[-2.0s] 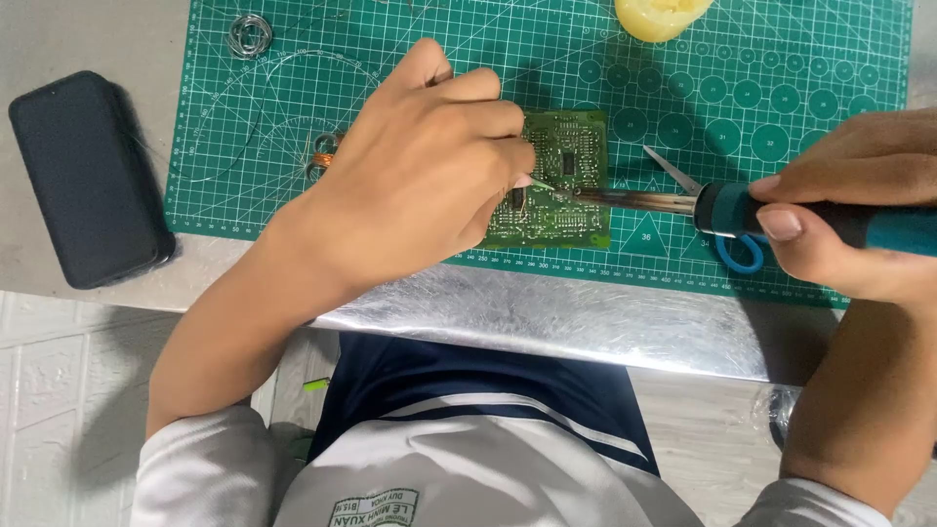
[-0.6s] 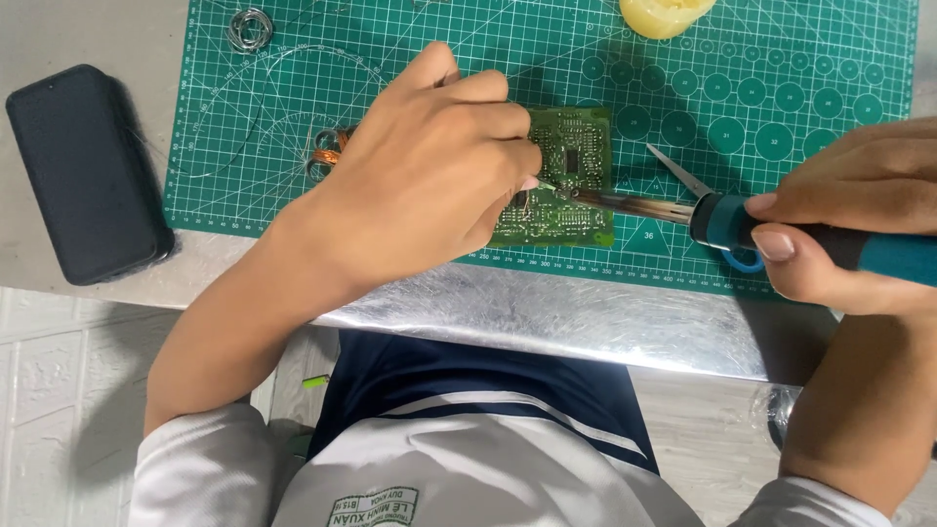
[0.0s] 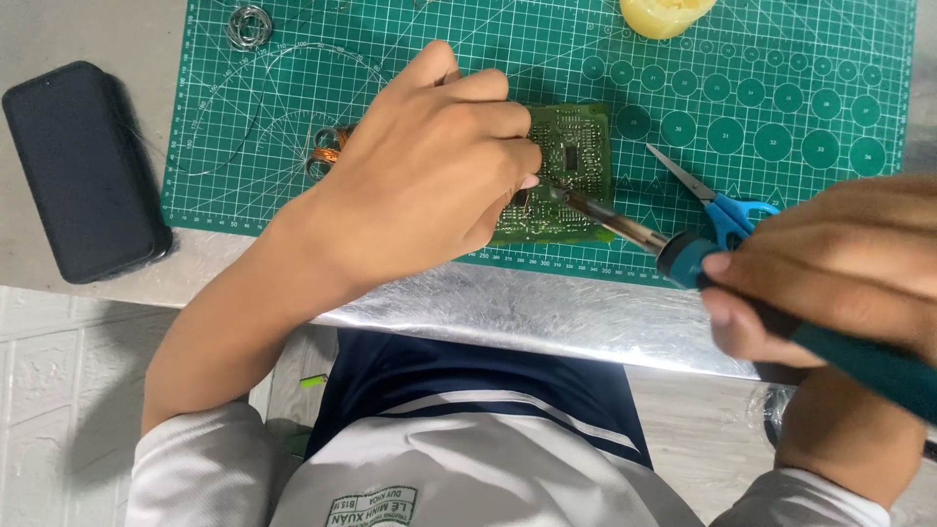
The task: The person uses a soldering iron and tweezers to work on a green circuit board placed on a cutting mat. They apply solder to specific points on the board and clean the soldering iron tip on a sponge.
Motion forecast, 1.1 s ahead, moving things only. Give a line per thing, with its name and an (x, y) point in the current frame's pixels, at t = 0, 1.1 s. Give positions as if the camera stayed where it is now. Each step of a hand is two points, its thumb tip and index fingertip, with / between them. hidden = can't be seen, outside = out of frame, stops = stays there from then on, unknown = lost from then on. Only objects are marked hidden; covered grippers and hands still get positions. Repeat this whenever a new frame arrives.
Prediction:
teal soldering iron: (725, 278) (734, 302)
right hand: (704, 306)/(712, 275) (706, 350)/(713, 299)

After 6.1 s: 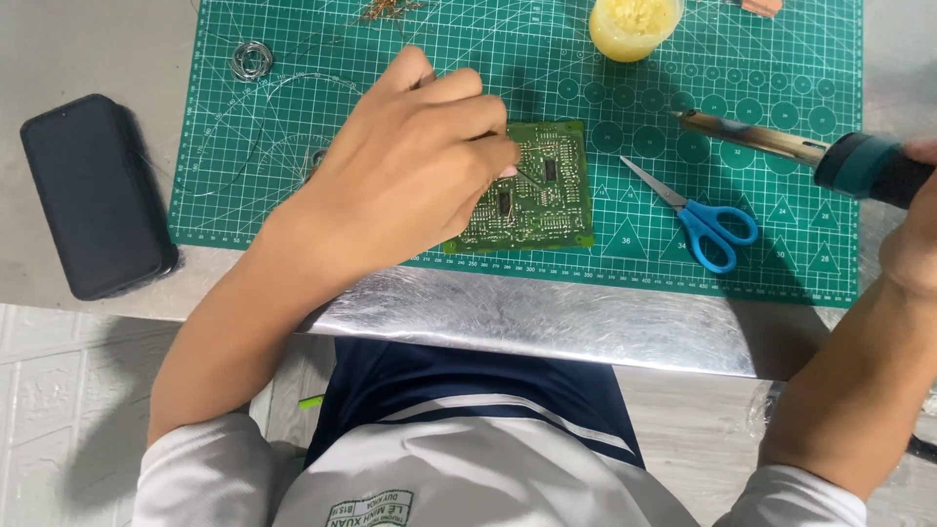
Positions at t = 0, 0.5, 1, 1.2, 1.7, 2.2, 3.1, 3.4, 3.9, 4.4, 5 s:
teal soldering iron: hidden hidden (839, 227) (744, 264) (680, 279) (676, 279) (681, 279) (680, 279) (680, 280) (683, 282) (738, 278)
left hand: (466, 141)/(483, 170) (472, 148)/(485, 177) (468, 150)/(481, 182) (468, 147)/(485, 176) (466, 153)/(479, 180) (466, 153)/(476, 183) (461, 151)/(474, 182) (462, 150)/(472, 185) (464, 152)/(470, 186) (460, 151)/(470, 186) (468, 151)/(477, 181)

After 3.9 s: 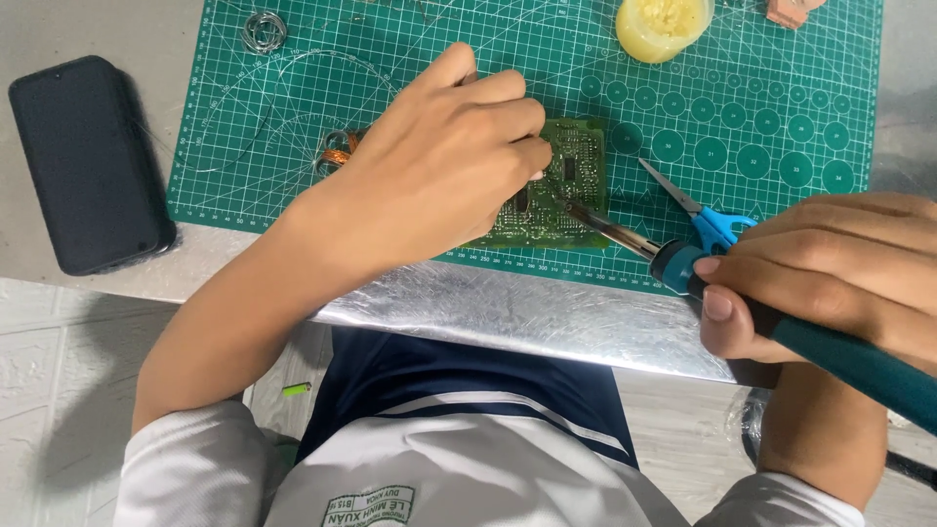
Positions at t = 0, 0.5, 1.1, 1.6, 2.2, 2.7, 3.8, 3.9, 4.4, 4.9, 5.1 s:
teal soldering iron: (717, 287) (721, 289) (766, 288) (793, 272) (791, 261) (789, 261) (788, 253) (790, 253) (818, 237) outside outside
metal tweezers: (546, 179) (546, 179) (544, 178) (544, 178) (546, 178) (547, 177) (546, 178) (547, 178) (546, 167) (547, 76) (548, 61)
left hand: (496, 143)/(500, 179) (492, 142)/(500, 179) (500, 142)/(507, 175) (502, 142)/(510, 172) (502, 142)/(505, 176) (496, 142)/(504, 175) (496, 141)/(504, 174) (496, 141)/(504, 174) (513, 148)/(514, 165) (532, 73)/(541, 58) (497, 56)/(542, 39)
right hand: (701, 303)/(704, 270) (704, 311)/(707, 272) (793, 300)/(781, 273) (840, 268)/(814, 257) (831, 243)/(813, 247) (824, 248)/(815, 243) (821, 239)/(816, 239) (826, 240)/(829, 235) (857, 203)/(845, 226) outside outside

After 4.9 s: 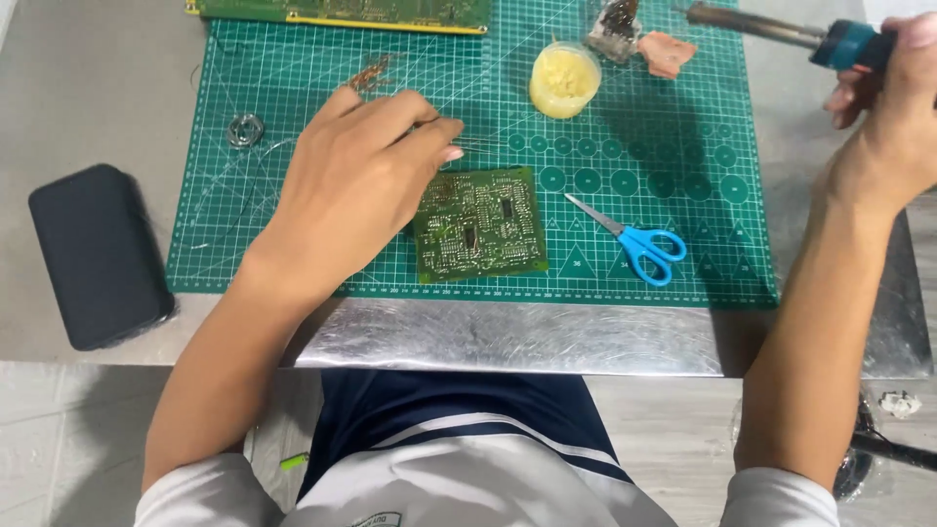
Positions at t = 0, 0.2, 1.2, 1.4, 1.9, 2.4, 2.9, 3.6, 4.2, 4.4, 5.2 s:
teal soldering iron: (852, 47) (850, 32) (776, 50) (777, 55) (774, 55) (774, 53) (771, 56) (761, 57) (754, 54) stops
metal tweezers: (460, 143) (458, 133) (463, 112) (468, 107) (466, 108) (469, 113) (466, 119) (467, 128) (471, 136) stops
left hand: (448, 142)/(452, 132) (421, 133)/(450, 119) (438, 106)/(458, 100) (440, 102)/(459, 94) (442, 110)/(461, 99) (444, 113)/(466, 102) (442, 123)/(461, 108) (451, 130)/(465, 116) (458, 141)/(468, 125) stops
right hand: (922, 38)/(888, 37) (886, 11)/(888, 16) (802, 27)/(792, 42) (802, 30)/(790, 47) (798, 31)/(789, 46) (802, 26)/(787, 46) (810, 39)/(779, 48) (798, 38)/(769, 49) (790, 35)/(768, 51) (788, 36)/(766, 45) (784, 35)/(759, 41)

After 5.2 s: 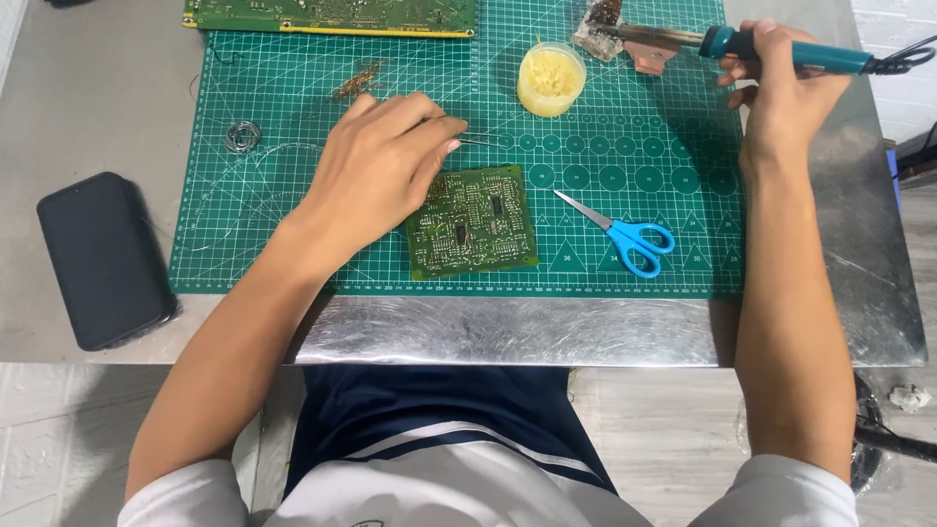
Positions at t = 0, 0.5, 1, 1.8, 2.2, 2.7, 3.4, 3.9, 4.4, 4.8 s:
right hand: (765, 26)/(742, 33) (761, 28)/(740, 32) (740, 50)/(733, 36) (727, 78)/(729, 61) (735, 87)/(741, 75) (762, 68)/(760, 55) (753, 71)/(748, 54) (737, 68)/(738, 55) (742, 76)/(740, 63) (753, 64)/(750, 51)

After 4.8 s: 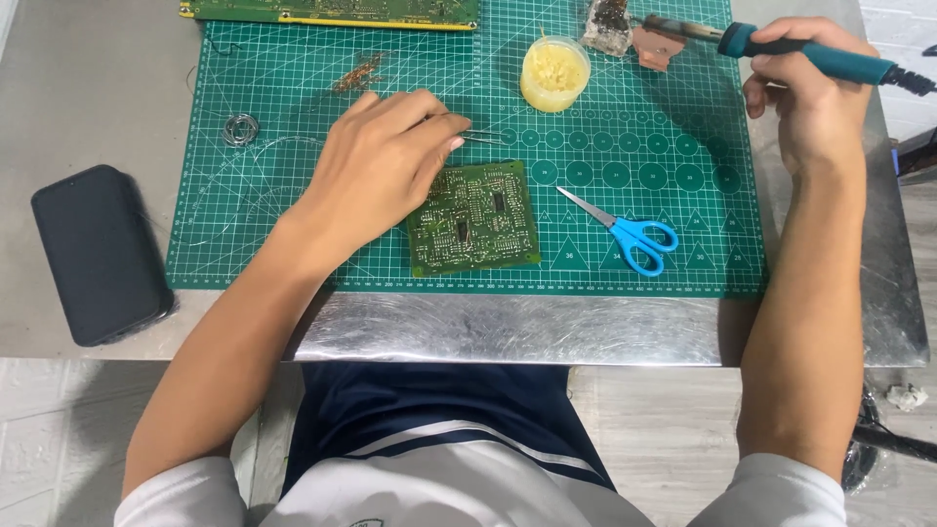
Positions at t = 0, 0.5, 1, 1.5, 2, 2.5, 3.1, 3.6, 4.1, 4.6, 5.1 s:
right hand: (761, 60)/(758, 47) (752, 50)/(773, 36) (776, 21)/(795, 67) (796, 22)/(807, 60) (780, 23)/(799, 65) (795, 22)/(809, 63) (779, 32)/(787, 46) (758, 38)/(763, 39) (784, 27)/(784, 45) (770, 29)/(765, 43) (765, 29)/(759, 42)

